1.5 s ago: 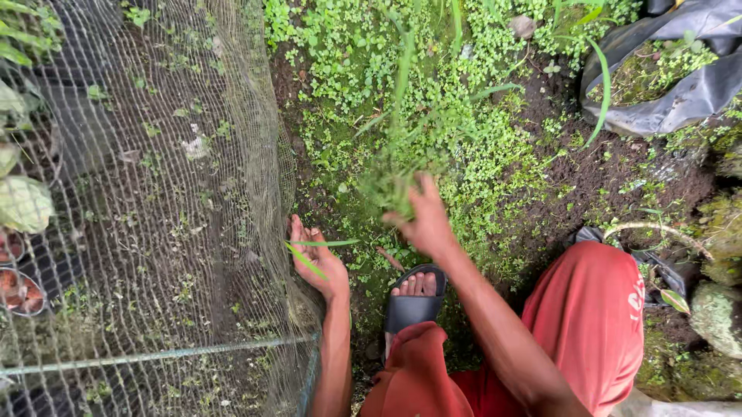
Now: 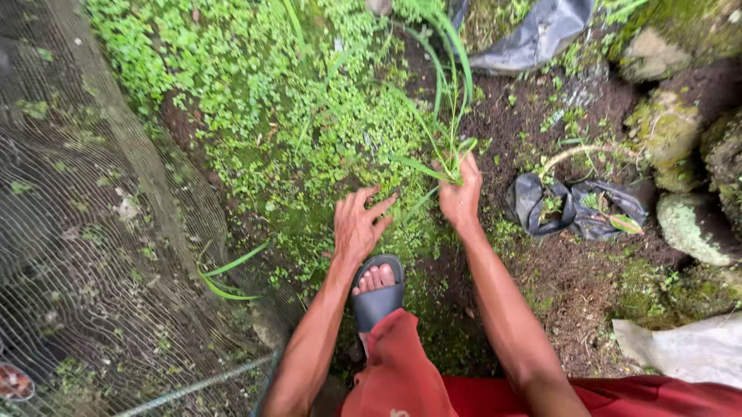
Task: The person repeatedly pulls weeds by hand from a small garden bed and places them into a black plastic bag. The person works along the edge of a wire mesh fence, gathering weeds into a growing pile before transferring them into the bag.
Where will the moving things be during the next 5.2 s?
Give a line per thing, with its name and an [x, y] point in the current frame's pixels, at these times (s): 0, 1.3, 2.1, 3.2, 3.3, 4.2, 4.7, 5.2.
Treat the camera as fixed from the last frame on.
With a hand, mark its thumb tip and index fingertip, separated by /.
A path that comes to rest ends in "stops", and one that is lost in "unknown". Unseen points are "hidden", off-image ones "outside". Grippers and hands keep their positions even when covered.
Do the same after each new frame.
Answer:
bunch of long green grass weeds: [450, 156] [472, 184] [463, 180] [459, 183] [459, 182] [469, 185] [482, 188] [480, 191]
left hand: [394, 220]/[393, 193] [381, 141]/[388, 134] [388, 98]/[384, 87] [405, 114]/[417, 101] [409, 134]/[422, 124] [431, 129]/[449, 119] [442, 148]/[462, 136] [461, 122]/[481, 108]
right hand: [433, 159]/[438, 146] [460, 193]/[465, 179] [454, 191]/[461, 178] [454, 198]/[460, 173] [454, 199]/[461, 175] [458, 189]/[465, 175] [468, 184]/[473, 174] [467, 192]/[473, 181]

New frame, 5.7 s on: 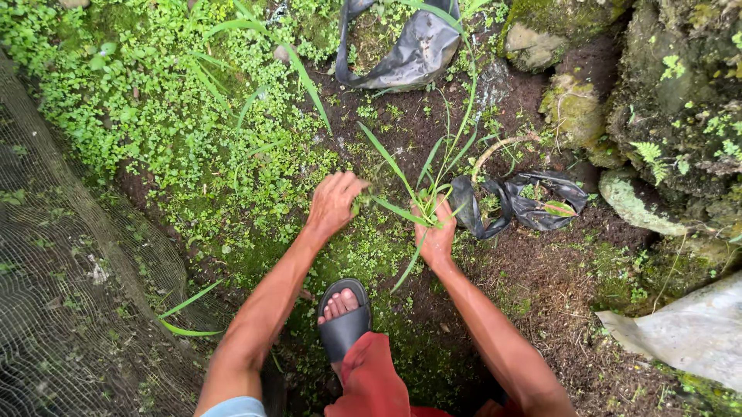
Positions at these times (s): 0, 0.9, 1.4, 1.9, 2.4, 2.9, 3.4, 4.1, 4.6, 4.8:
bunch of long green grass weeds: [425, 200] [442, 205] [441, 203] [442, 208] [454, 207] [468, 204] [404, 214] [423, 157] [407, 175] [407, 172]
left hand: [365, 187]/[372, 176] [378, 200]/[380, 192] [378, 246]/[376, 233] [377, 263]/[380, 238] [408, 271]/[417, 249] [413, 217]/[420, 217] [313, 247]/[308, 242] [233, 250]/[202, 254] [170, 287]/[170, 283] [167, 281]/[163, 277]
right hand: [413, 201]/[419, 191] [423, 210]/[426, 201] [425, 208]/[428, 199] [426, 214]/[428, 207] [431, 208]/[433, 202] [444, 206]/[447, 199] [392, 232]/[398, 206] [405, 180]/[410, 172] [393, 191]/[398, 185] [394, 192]/[399, 185]

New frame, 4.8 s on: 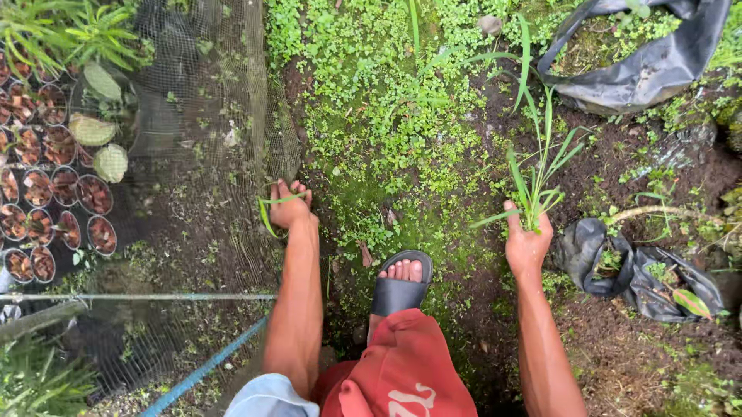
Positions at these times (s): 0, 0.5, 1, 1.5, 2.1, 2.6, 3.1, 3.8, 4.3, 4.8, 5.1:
bunch of long green grass weeds: [533, 193] [544, 199] [512, 151] [574, 51] [545, 71] [517, 83] [513, 81] [523, 93] [363, 260] [352, 229] [351, 182]
two-bladed grass weed: [270, 206] [335, 122] hidden hidden hidden hidden hidden hidden hidden hidden hidden
left hand: [275, 177]/[273, 172] [395, 175]/[404, 173] [408, 143]/[396, 132] [406, 109]/[407, 108] [438, 98]/[450, 87] [385, 104]/[388, 96] [377, 118]/[379, 109] [401, 146]/[403, 135] [346, 124]/[339, 123] [336, 121]/[330, 115] [343, 156]/[342, 161]
right hand: [509, 205]/[516, 201] [508, 209]/[514, 206] [483, 171]/[490, 162] [558, 85]/[558, 64] [533, 98]/[534, 81] [502, 100]/[508, 85] [502, 106]/[510, 93] [503, 113]/[508, 97] [405, 258]/[385, 243] [386, 219]/[373, 212] [385, 182]/[361, 166]

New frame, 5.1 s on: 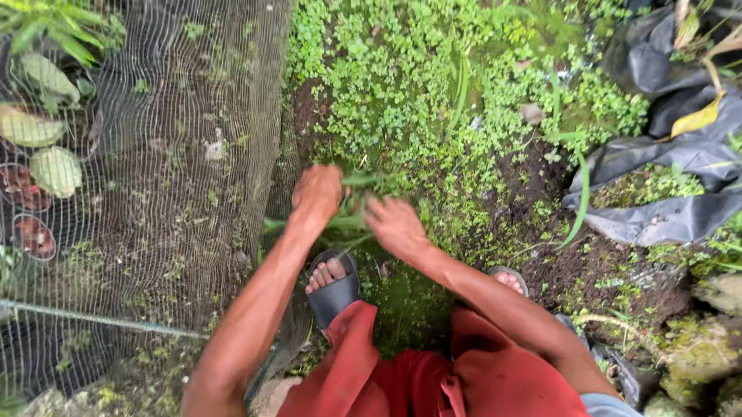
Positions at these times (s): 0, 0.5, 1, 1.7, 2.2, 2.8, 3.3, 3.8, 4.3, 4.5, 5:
bunch of long green grass weeds: [350, 218] [366, 179] [511, 146] [510, 155] [541, 161] [531, 161] [524, 160] [530, 189] [523, 196] [527, 199] [615, 251]
left hand: [343, 182]/[341, 186] [350, 162]/[347, 163] [391, 209]/[394, 189] [420, 210]/[423, 201] [429, 185]/[445, 176] [427, 168]/[454, 151] [470, 93]/[470, 75] [469, 126]/[484, 115] [506, 145]/[516, 143] [558, 118]/[551, 85] [562, 188]/[566, 177]
right hand: [384, 223]/[364, 205] [400, 190]/[387, 170] [485, 168]/[492, 159] [487, 171]/[492, 161] [511, 170]/[528, 171] [503, 169]/[506, 166] [500, 169]/[508, 168] [507, 193]/[510, 193] [503, 207]/[503, 207] [500, 203]/[497, 205] [563, 252]/[582, 236]

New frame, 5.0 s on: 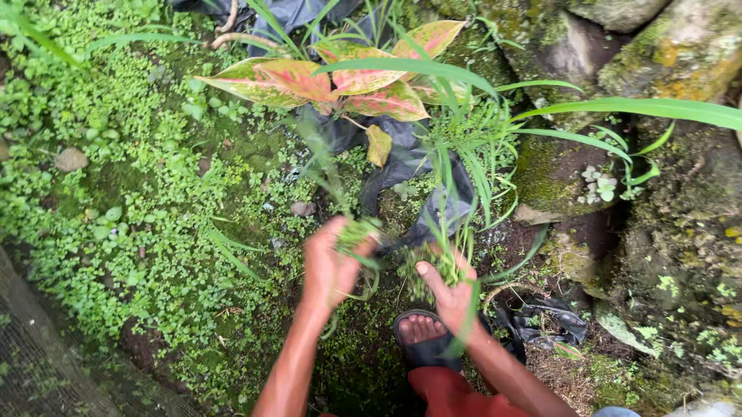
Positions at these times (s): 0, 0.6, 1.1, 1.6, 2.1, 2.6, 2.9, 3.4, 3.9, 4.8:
bunch of long green grass weeds: [446, 241] [521, 149] [432, 109] [460, 94] [536, 97] [440, 141] [446, 143] [514, 122] [417, 99] [454, 156]
left hand: [367, 235]/[362, 226] [401, 226]/[401, 196] [376, 223]/[363, 230] [363, 221]/[354, 233] [363, 228]/[360, 242] [359, 254]/[367, 259] [356, 256]/[364, 259] [336, 264]/[347, 255] [334, 267]/[346, 259] [318, 285]/[333, 288]
right hand: [414, 274]/[419, 248] [487, 179]/[495, 159] [414, 130]/[439, 102] [441, 122]/[439, 122] [492, 142]/[498, 129] [447, 136]/[456, 120] [455, 161]/[444, 123] [506, 156]/[506, 130] [432, 112]/[424, 91] [476, 217]/[473, 159]

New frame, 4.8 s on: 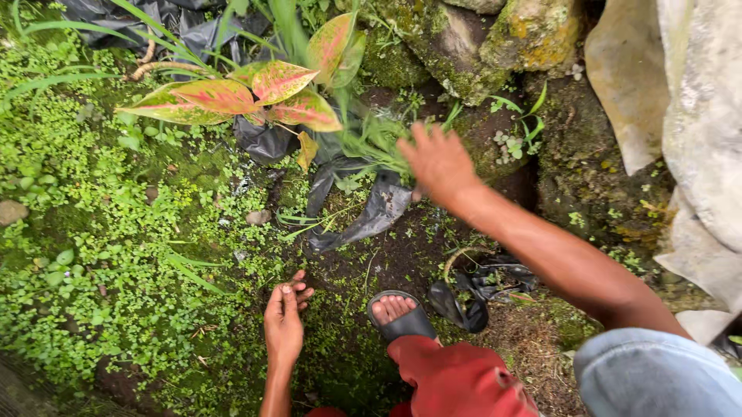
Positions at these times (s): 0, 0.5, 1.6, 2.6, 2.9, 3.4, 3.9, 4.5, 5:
bunch of long green grass weeds: [371, 139] [440, 126] [495, 163] outside outside outside hidden hidden hidden
left hand: [287, 287]/[303, 287] [289, 264]/[305, 267] [284, 246]/[299, 249] [260, 205]/[262, 210] [250, 230]/[257, 230] [291, 261]/[303, 257] [291, 288]/[299, 282] [262, 302]/[270, 295] [250, 331]/[258, 321]
right hand: [420, 195]/[407, 143] [474, 175]/[470, 133] [454, 206]/[480, 184] outside [520, 344]/[519, 340] [434, 225]/[445, 219] [394, 257]/[390, 251] [369, 288]/[360, 273] [331, 307]/[311, 301]

